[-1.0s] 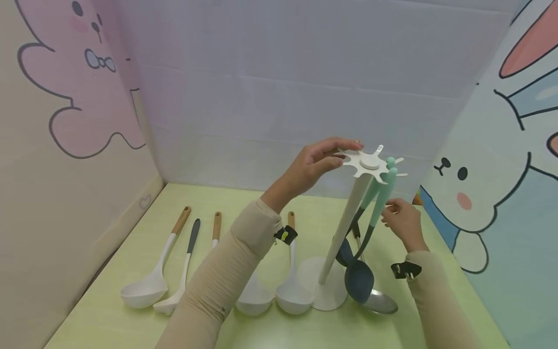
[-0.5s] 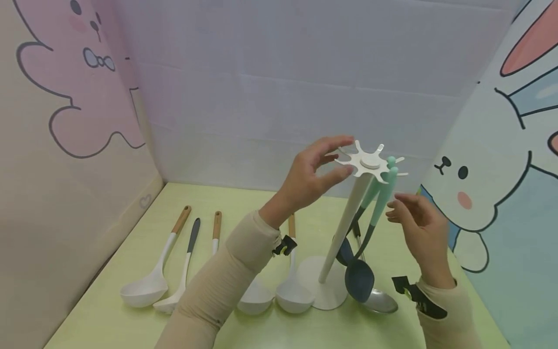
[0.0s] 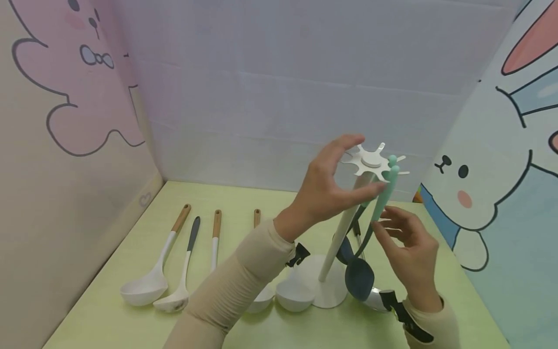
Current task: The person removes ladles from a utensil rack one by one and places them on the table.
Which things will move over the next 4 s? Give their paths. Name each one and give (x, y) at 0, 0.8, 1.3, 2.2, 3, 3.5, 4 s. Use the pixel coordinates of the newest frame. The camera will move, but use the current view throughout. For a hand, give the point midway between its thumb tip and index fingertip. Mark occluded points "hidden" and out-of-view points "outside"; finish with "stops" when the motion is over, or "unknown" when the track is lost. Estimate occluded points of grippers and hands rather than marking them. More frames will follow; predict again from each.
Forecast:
dark ladle with mint-green handle: (371, 226) (371, 226) (374, 226) (385, 228) (398, 231) (405, 230) (413, 231)
right hand: (379, 218) (366, 228) (369, 228) (377, 230) (391, 233) (398, 232) (407, 231)

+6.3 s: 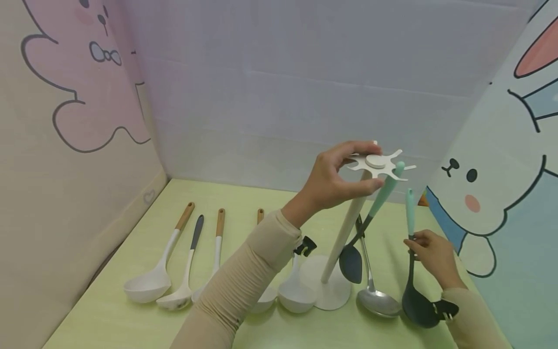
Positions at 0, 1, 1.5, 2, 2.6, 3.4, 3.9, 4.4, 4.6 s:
dark ladle with mint-green handle: (412, 241) (403, 244) (398, 246) (396, 249) (396, 255) (398, 261) stops
right hand: (406, 240) (399, 241) (393, 241) (390, 244) (390, 248) (393, 255) (392, 255) (390, 210) (384, 207)

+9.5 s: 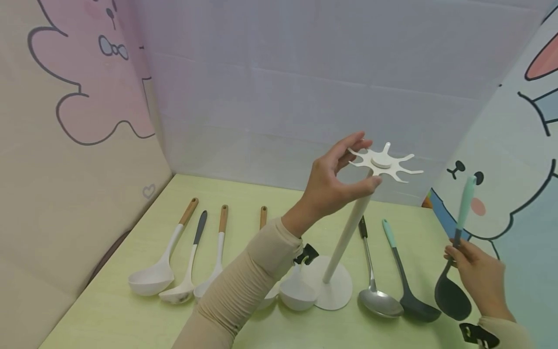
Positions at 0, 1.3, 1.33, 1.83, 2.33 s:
dark ladle with mint-green handle: (456, 241) (461, 259) (461, 259) (454, 259) (447, 259)
right hand: (447, 245) (455, 261) (455, 261) (449, 259) (443, 259)

